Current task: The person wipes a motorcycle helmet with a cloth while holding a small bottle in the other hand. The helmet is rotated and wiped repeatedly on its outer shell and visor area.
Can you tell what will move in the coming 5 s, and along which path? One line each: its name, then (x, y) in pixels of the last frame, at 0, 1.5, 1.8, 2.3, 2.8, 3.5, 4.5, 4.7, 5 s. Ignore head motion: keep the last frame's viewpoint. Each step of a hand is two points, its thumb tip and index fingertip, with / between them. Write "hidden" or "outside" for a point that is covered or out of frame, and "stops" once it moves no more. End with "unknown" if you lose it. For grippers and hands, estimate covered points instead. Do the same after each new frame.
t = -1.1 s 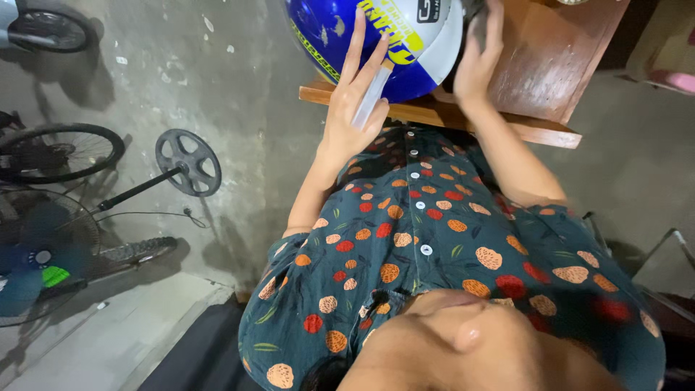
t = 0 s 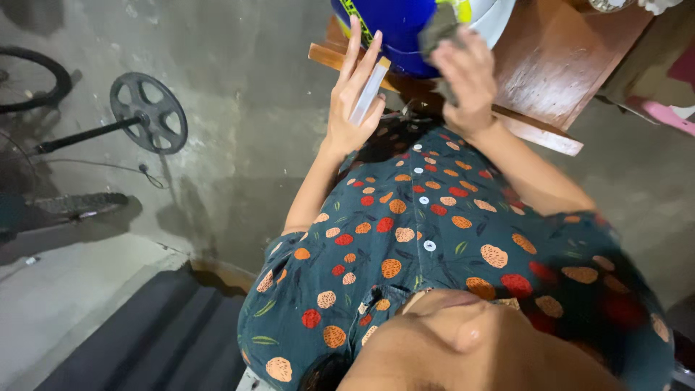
blue and white motorcycle helmet: (418, 22) outside outside outside outside outside outside outside outside
gray cloth: (439, 35) (499, 56) (441, 5) (447, 73) (502, 82) (443, 65) (482, 5) (466, 19) (484, 9)
small clear spray bottle: (368, 96) (374, 92) (373, 93) (369, 88) (370, 89) (371, 89) (365, 90) (366, 86) (379, 78)
left hand: (372, 96)/(379, 37) (381, 99)/(380, 27) (376, 99)/(377, 29) (373, 96)/(375, 24) (373, 95)/(381, 31) (376, 85)/(393, 34) (368, 89)/(375, 24) (368, 86)/(372, 18) (378, 78)/(387, 15)
right hand: (451, 80)/(438, 53) (460, 87)/(437, 68) (479, 29)/(459, 2) (465, 70)/(443, 56) (447, 108)/(430, 88) (473, 64)/(456, 58) (481, 12)/outside (468, 64)/(472, 22) (482, 22)/outside

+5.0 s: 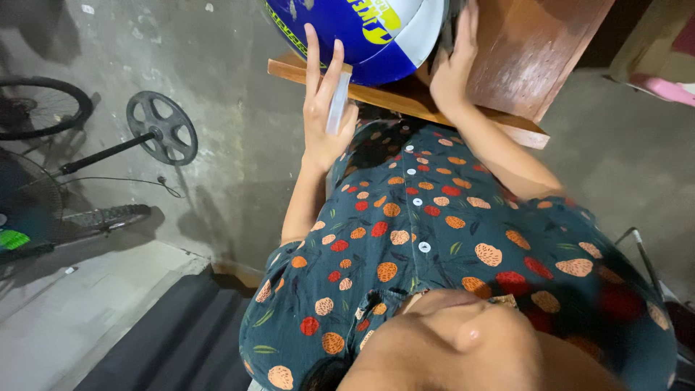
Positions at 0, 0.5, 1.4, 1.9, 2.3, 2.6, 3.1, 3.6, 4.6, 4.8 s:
blue and white motorcycle helmet: (358, 28) (349, 26) (361, 8) (327, 22) (325, 29) (339, 22) (357, 24) (379, 31) (321, 26) (317, 36)
gray cloth: (450, 27) (453, 15) outside (446, 23) (443, 32) (458, 17) (466, 4) (479, 18) (358, 34) (370, 56)
small clear spray bottle: (339, 102) (337, 95) (316, 83) (275, 70) (267, 67) (289, 85) (298, 82) (307, 64) (283, 83) (277, 79)
left hand: (341, 101)/(338, 46) (340, 90)/(340, 39) (324, 85)/(324, 43) (285, 75)/(287, 23) (279, 67)/(259, 2) (298, 90)/(302, 42) (309, 84)/(316, 40) (319, 70)/(326, 24) (293, 91)/(276, 17) (292, 91)/(262, 10)
right hand: (450, 39)/outside (454, 31)/outside (468, 6)/outside (422, 67)/(446, 27) (426, 57)/(447, 29) (433, 45)/outside (441, 47)/outside (451, 52)/(487, 15) (351, 62)/(328, 44) (356, 85)/(337, 75)

